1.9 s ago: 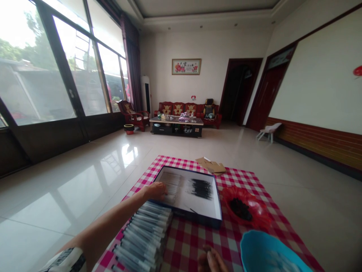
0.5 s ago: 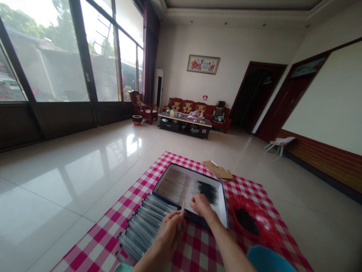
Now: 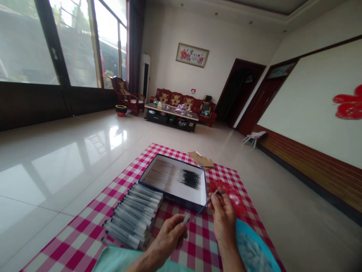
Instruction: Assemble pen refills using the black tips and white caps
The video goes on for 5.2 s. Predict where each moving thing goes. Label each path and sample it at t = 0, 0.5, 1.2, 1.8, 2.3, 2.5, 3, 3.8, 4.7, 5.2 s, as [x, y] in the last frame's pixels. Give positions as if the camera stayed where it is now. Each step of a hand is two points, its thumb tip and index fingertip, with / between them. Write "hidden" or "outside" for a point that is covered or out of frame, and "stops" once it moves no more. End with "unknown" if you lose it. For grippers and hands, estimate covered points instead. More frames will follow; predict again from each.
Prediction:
translucent pen barrel: [182, 227] [184, 239] [200, 231] [201, 231] [200, 231] [200, 231] [204, 240] [204, 241] [198, 234] [197, 235]
thin black ink refill: [204, 207] [207, 224] hidden hidden hidden hidden hidden hidden hidden hidden
small black pen tip: hidden hidden hidden hidden hidden [224, 198] [218, 235] [214, 232] [206, 233] [205, 232]
left hand: [189, 221]/[191, 224] [196, 238]/[200, 232] [207, 228]/[211, 225] [203, 227]/[207, 225] [201, 228]/[206, 224] [202, 227]/[206, 223] [207, 238]/[212, 233] [207, 240]/[211, 238] [204, 236]/[207, 233] [201, 238]/[203, 233]
right hand: [213, 195]/[217, 189] [222, 215]/[225, 209] [214, 227]/[208, 217] [221, 201]/[222, 199] [219, 198]/[219, 196] [225, 200]/[221, 198] [223, 238]/[222, 233] [216, 234]/[213, 233] [207, 233]/[202, 231] [211, 232]/[203, 225]

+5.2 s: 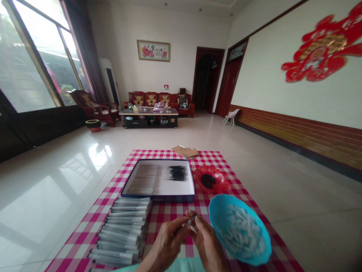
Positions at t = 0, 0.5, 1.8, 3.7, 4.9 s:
translucent pen barrel: [186, 225] [185, 228] [177, 229] [163, 228] [179, 211]
small black pen tip: [193, 219] [192, 220] [186, 227] [183, 231] [192, 226]
left hand: [188, 227]/[192, 220] [190, 228]/[195, 232] [180, 229]/[182, 238] [178, 234]/[181, 240] [171, 222]/[174, 211]
right hand: [198, 217]/[191, 213] [196, 220]/[189, 214] [189, 229]/[185, 226] [186, 232]/[185, 240] [191, 222]/[185, 238]

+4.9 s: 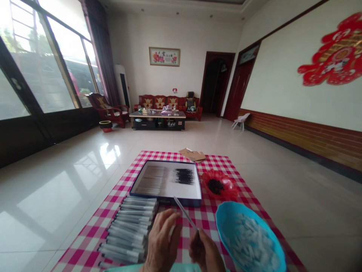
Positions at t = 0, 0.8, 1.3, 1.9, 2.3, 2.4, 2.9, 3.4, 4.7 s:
translucent pen barrel: [186, 214] [174, 228] [181, 248] [185, 249] [192, 252] [194, 254] [194, 250] [193, 250] [188, 244]
small black pen tip: [198, 230] [170, 259] outside outside hidden hidden hidden hidden hidden
translucent white pen cap: hidden hidden hidden [231, 233] [217, 225] [211, 225] [204, 232] [201, 235] [196, 233]
left hand: [177, 224]/[181, 213] [180, 221]/[178, 213] [189, 237]/[187, 229] [192, 240]/[192, 232] [199, 246]/[202, 243] [200, 247]/[204, 245] [198, 248]/[203, 245] [197, 249]/[202, 253] [192, 242]/[193, 261]
right hand: [198, 227]/[191, 242] [197, 243]/[195, 259] [229, 238]/[225, 238] [233, 235]/[229, 232] [219, 225]/[215, 217] [213, 226]/[210, 217] [205, 231]/[202, 223] [205, 232]/[200, 227] [205, 230]/[198, 226]

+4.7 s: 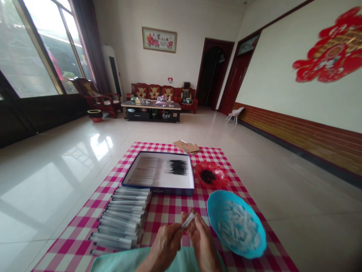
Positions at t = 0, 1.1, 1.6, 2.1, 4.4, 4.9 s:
left hand: [184, 228]/[184, 244] [180, 234]/[187, 214] [184, 232]/[190, 219] [183, 229]/[189, 234] [148, 177]/[147, 174] [149, 178]/[149, 174]

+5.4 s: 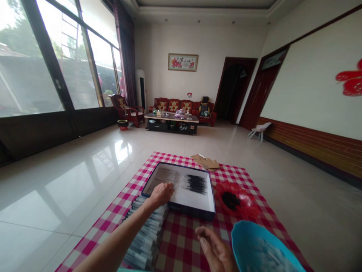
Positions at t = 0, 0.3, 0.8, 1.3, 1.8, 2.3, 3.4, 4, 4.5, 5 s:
translucent pen barrel: [172, 188] [172, 189] [172, 191] [178, 187] [192, 239] [196, 248] hidden hidden [195, 243] [196, 249]
thin black ink refill: hidden hidden [189, 189] [193, 179] [223, 228] [215, 239] hidden hidden hidden hidden
small black pen tip: hidden hidden hidden hidden hidden hidden hidden hidden [223, 206] [205, 242]
left hand: [172, 189]/[172, 189] [172, 191]/[170, 194] [172, 191]/[170, 195] [177, 190]/[181, 185] [192, 243]/[200, 236] [197, 252]/[205, 247] unknown
right hand: [202, 236]/[200, 229] [197, 192]/[189, 190] [191, 193]/[191, 191] [195, 182]/[194, 183] [226, 225]/[237, 215] [221, 236]/[229, 225] unknown

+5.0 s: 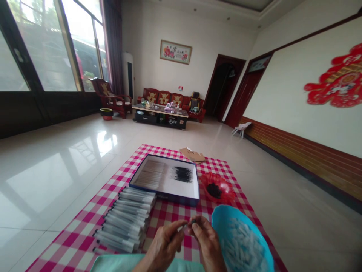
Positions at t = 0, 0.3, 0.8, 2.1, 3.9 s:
translucent pen barrel: [181, 230] [181, 230] [180, 232] [163, 235] [165, 231]
left hand: [185, 231]/[189, 223] [185, 233]/[190, 230] [180, 237]/[188, 233] [174, 237]/[176, 243] [178, 237]/[179, 242]
right hand: [195, 224]/[193, 219] [190, 227]/[189, 222] [188, 231]/[186, 226] [185, 234]/[180, 240] unknown

